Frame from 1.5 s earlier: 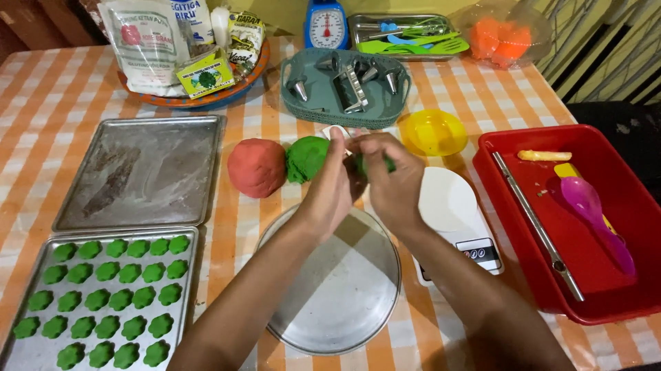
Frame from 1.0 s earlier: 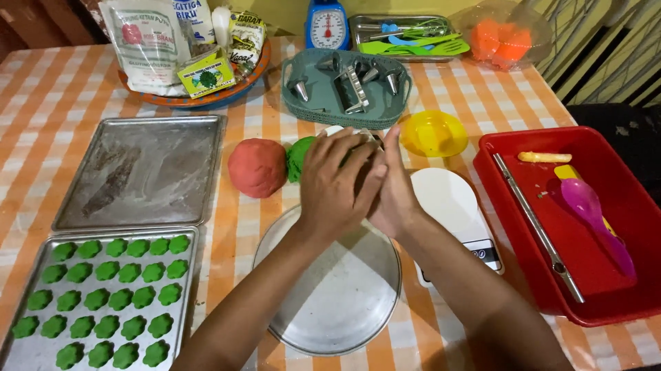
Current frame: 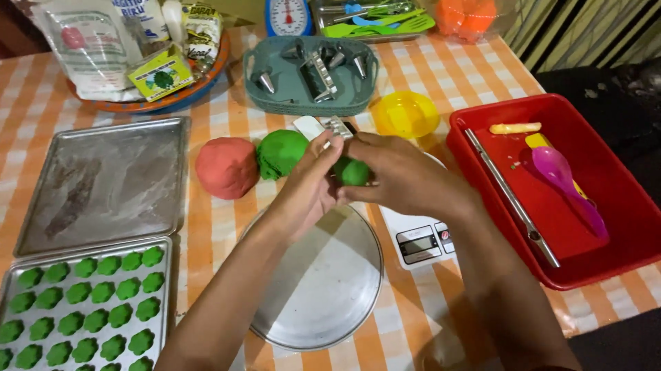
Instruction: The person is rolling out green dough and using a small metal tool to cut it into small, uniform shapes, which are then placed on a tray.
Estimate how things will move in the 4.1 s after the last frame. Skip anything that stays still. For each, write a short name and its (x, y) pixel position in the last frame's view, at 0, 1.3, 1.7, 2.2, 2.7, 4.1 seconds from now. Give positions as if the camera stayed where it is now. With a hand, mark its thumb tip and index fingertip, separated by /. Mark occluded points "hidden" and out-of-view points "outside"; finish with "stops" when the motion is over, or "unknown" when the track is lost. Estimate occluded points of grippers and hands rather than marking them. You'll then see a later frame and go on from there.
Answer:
small green dough ball: (354, 172) (420, 159) (418, 162) (417, 169) (415, 173) (418, 175)
left hand: (339, 136)/(331, 134) (427, 294)/(427, 268) (443, 348)/(429, 324) (444, 340)/(425, 326) (439, 343)/(434, 322) (259, 163)/(254, 158)
right hand: (340, 196)/(336, 166) (408, 178)/(411, 155) (418, 184)/(408, 158) (410, 191)/(414, 164) (411, 192)/(417, 167) (353, 184)/(348, 173)

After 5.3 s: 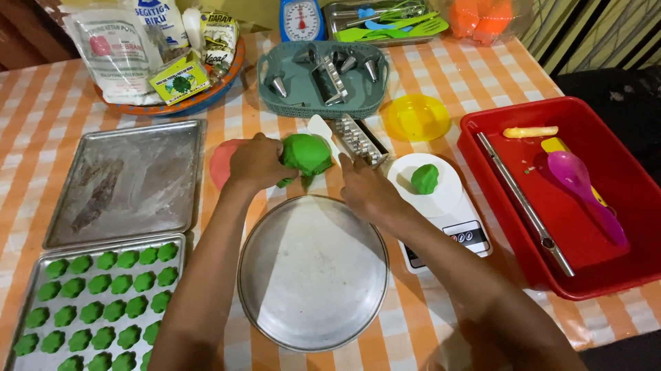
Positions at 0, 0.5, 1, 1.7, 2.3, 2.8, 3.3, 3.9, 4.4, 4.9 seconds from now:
white plastic spatula: (337, 153) (328, 134) (307, 173) (306, 181) (312, 186) (314, 184) (346, 113) (372, 88) (368, 93) (360, 97)
ragged green dough scrap: hidden hidden (288, 168) (290, 173) (284, 177) (272, 159) (291, 149) (403, 174) (404, 180) (402, 186)
left hand: (293, 175)/(278, 169) (290, 180)/(279, 161) (282, 177)/(279, 179) (287, 178)/(281, 176) (279, 180)/(277, 182) (261, 161)/(264, 153) (306, 157)/(302, 150) (401, 184)/(409, 168) (408, 199)/(411, 146) (368, 173)/(371, 155)
right hand: (349, 185)/(344, 157) (349, 167)/(345, 140) (350, 199)/(323, 181) (337, 202)/(320, 186) (339, 199)/(323, 189) (337, 199)/(326, 185) (372, 150)/(361, 124) (398, 127)/(394, 93) (393, 131)/(391, 97) (388, 131)/(388, 102)

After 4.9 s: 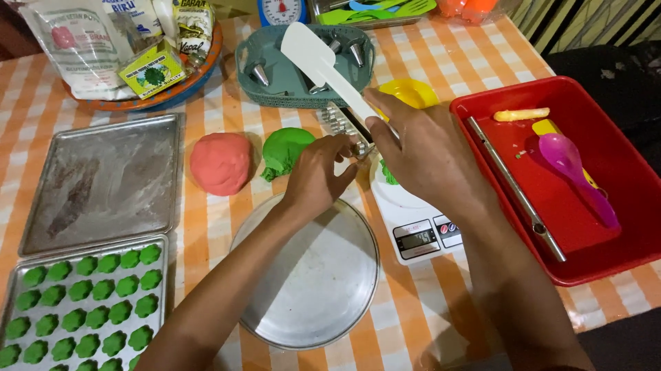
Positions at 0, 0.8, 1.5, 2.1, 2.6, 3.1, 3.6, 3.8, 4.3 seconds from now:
white plastic spatula: (340, 83) (331, 96) (321, 105) (326, 102) (335, 94) (332, 98) (323, 111) (323, 114) (315, 124)
left hand: (356, 164)/(357, 145) (318, 163)/(309, 170) (252, 178)/(262, 183) (298, 179)/(304, 183) (384, 169)/(384, 173) (360, 160)/(355, 175) (346, 161)/(332, 176) (339, 160)/(322, 180) (274, 176)/(267, 174)
right hand: (372, 119)/(372, 87) (365, 131)/(365, 102) (358, 136)/(355, 109) (364, 129)/(359, 106) (373, 124)/(368, 100) (369, 127)/(366, 103) (358, 136)/(354, 109) (359, 139)/(352, 113) (347, 161)/(330, 135)

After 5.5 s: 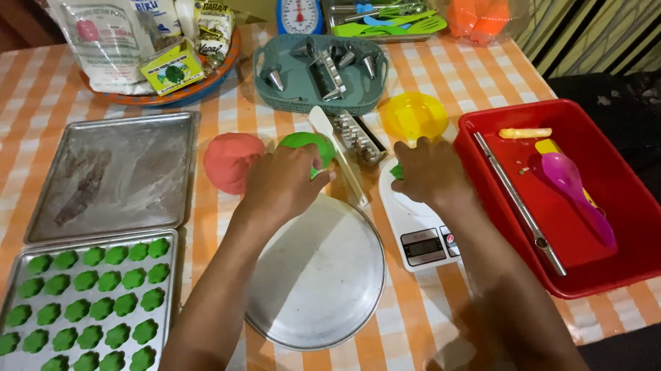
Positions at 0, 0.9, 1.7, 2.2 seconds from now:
small green dough ball: (400, 171) (314, 161) (305, 154) (319, 144)
left hand: (328, 179)/(317, 172) (323, 116)/(331, 145) (319, 115)/(319, 143) (288, 104)/(321, 127)
right hand: (396, 181)/(400, 160) (371, 181)/(376, 164) (460, 230)/(461, 222) (304, 166)/(294, 96)

